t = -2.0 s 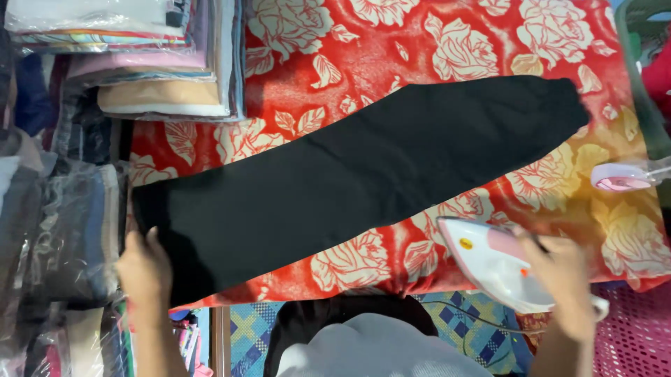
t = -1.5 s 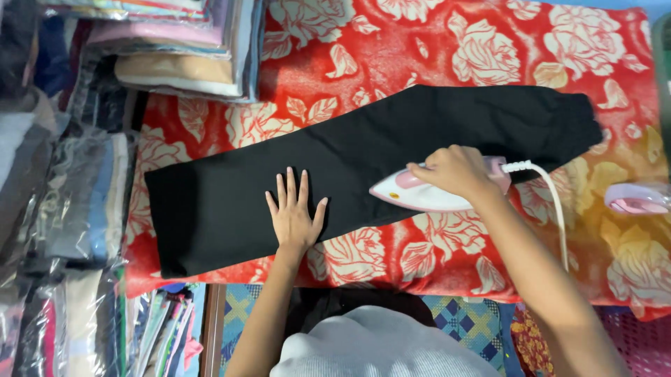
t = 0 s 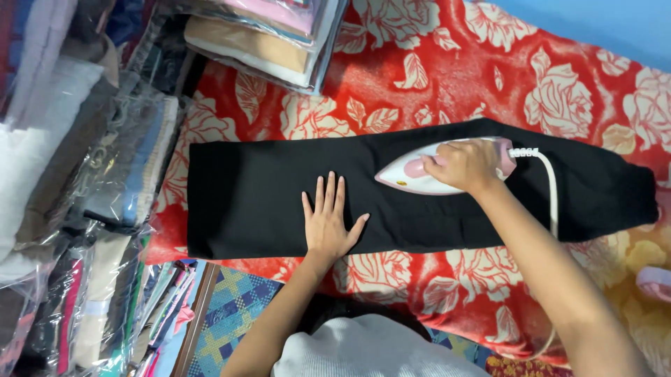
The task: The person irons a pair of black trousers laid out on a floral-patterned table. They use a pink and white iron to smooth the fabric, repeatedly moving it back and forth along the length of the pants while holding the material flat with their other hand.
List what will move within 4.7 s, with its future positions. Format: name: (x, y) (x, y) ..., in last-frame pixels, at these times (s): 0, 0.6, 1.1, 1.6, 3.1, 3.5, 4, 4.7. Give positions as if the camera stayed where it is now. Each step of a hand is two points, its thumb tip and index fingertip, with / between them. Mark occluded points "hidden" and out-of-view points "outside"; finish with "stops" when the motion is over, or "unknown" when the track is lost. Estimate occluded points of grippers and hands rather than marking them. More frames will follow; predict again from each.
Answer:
pink and white iron: (447, 168) (422, 166) (403, 162) (381, 154) (355, 186) (467, 178) (486, 174) (371, 172)
left hand: (368, 216)/(342, 178) (349, 213)/(326, 181) (318, 208)/(303, 181) (311, 203)/(295, 179) (300, 216)/(278, 187) (306, 204)/(286, 183) (309, 203)/(289, 181) (300, 209)/(285, 183)
right hand: (427, 152)/(449, 156) (392, 163)/(415, 162) (371, 141)/(395, 149) (349, 133)/(373, 141) (314, 187)/(335, 180) (442, 161)/(464, 170) (455, 153)/(472, 161) (333, 165)/(356, 159)

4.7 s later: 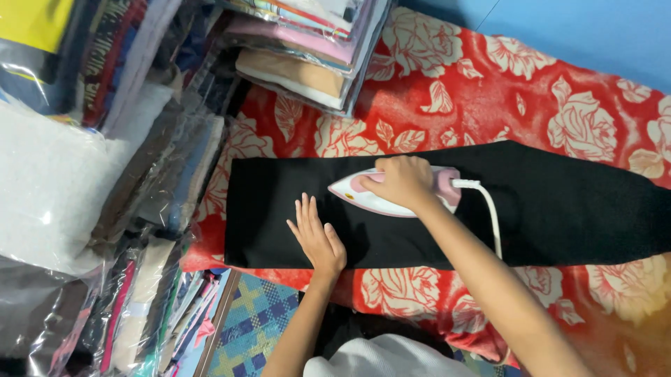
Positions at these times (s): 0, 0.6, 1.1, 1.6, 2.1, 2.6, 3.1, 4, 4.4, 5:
pink and white iron: (396, 191) (392, 195) (484, 194) (367, 196) (314, 215) (361, 197) (332, 239) (335, 252) (506, 263) (568, 228)
left hand: (327, 224)/(313, 199) (329, 224)/(310, 200) (286, 211)/(260, 192) (246, 217)/(231, 198) (221, 194)/(226, 196) (228, 178)/(225, 184) (232, 181)/(222, 172) (234, 187)/(254, 164) (264, 196)/(259, 174) (499, 263)/(462, 220)
right hand: (360, 183)/(382, 178) (355, 195)/(377, 186) (456, 174)/(476, 180) (329, 181)/(353, 182) (265, 220)/(291, 213) (329, 173)/(343, 172) (291, 246)/(302, 235) (284, 257)/(303, 250) (469, 231)/(478, 232) (539, 211)/(551, 198)

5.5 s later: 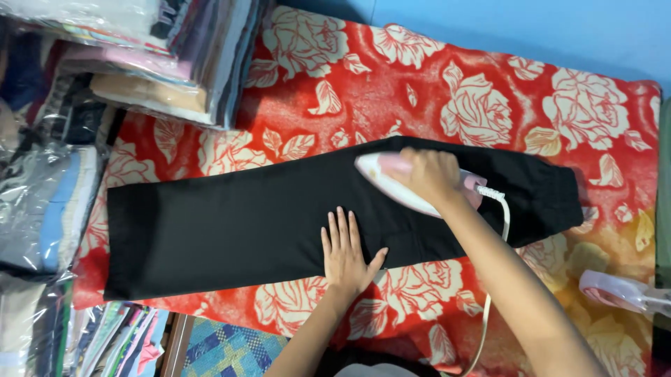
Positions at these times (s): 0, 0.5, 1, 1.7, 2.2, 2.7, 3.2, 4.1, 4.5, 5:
pink and white iron: (419, 183) (395, 179) (423, 190) (439, 246) (429, 237) (426, 219) (437, 251) (437, 206) (462, 274) (474, 198)
left hand: (387, 252)/(351, 215) (383, 252)/(348, 214) (381, 253)/(346, 215) (377, 253)/(342, 216) (375, 253)/(341, 216) (375, 253)/(341, 217) (376, 250)/(341, 214) (405, 250)/(395, 218) stops
right hand: (386, 175)/(404, 164) (361, 163)/(379, 153) (396, 166)/(403, 147) (419, 220)/(427, 199) (413, 205)/(423, 188) (410, 184)/(420, 171) (423, 219)/(440, 206) (426, 169)/(440, 154) (450, 240)/(464, 221) (474, 158)/(490, 151)

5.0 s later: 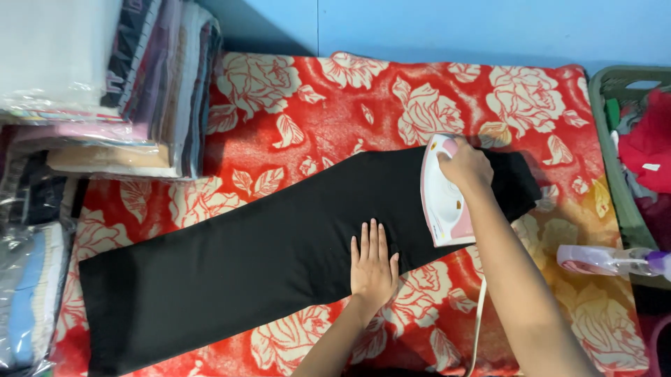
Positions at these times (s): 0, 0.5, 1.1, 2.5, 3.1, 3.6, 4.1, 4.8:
pink and white iron: (449, 192) (455, 242) (422, 264) (372, 271) (357, 272) (407, 267) (424, 236) (362, 196)
left hand: (396, 255)/(382, 227) (400, 252)/(385, 223) (289, 289)/(266, 261) (263, 301)/(230, 271) stops
right hand: (439, 154)/(453, 144) (437, 206)/(451, 191) (400, 244)/(394, 220) (319, 274)/(340, 260) (303, 272)/(323, 261) (361, 247)/(373, 233) (378, 210)/(393, 201) (317, 198)/(336, 184)

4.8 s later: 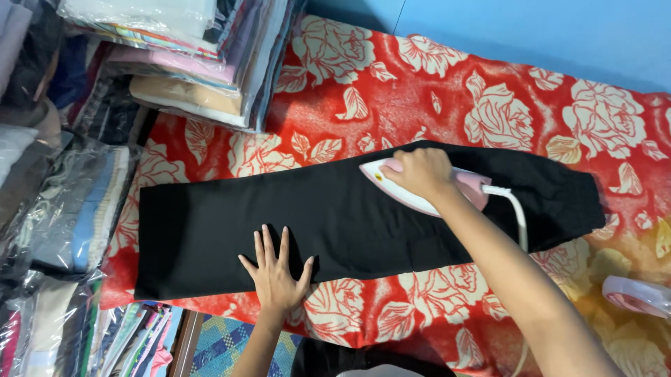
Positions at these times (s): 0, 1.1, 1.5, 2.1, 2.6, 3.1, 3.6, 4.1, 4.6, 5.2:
pink and white iron: (426, 184) (492, 209) (500, 249) (474, 213) (444, 193) (386, 196) (349, 211) (315, 215) (282, 211) (279, 244)
left hand: (313, 259)/(286, 228) (313, 260)/(289, 230) (310, 258)/(286, 228) (309, 258)/(283, 228) (310, 259)/(271, 228) (211, 237)/(180, 216) (190, 225)/(172, 197) (183, 216)/(171, 189) (173, 206)/(171, 182) (170, 214)/(170, 184)
right hand: (381, 176)/(400, 168) (460, 165)/(478, 168) (486, 199)/(507, 207) (430, 200)/(445, 187) (400, 183)/(417, 173) (347, 190)/(356, 188) (310, 214)/(326, 207) (272, 210)/(291, 206) (236, 205)/(262, 189) (235, 255)/(257, 235)

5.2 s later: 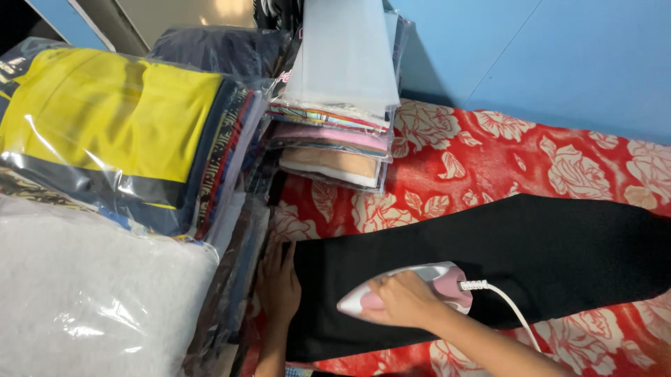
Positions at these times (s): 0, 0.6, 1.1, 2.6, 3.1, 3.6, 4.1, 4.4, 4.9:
pink and white iron: (407, 295) (391, 290) (380, 303) (384, 279) (363, 293) (370, 310) (398, 266) (418, 259) (582, 253)
left hand: (289, 270)/(293, 240) (289, 271)/(289, 240) (290, 265)/(289, 241) (279, 277)/(283, 249) (275, 270)/(281, 246) (279, 269)/(277, 248) (279, 266)/(275, 246) (282, 265)/(277, 245) (319, 277)/(304, 249)
right hand: (364, 309)/(379, 287) (348, 307)/(339, 290) (339, 329)/(329, 312) (337, 284)/(333, 269) (319, 320)/(311, 304) (330, 347)/(320, 326) (357, 281)/(352, 270) (371, 262)/(375, 257) (545, 219)/(542, 213)

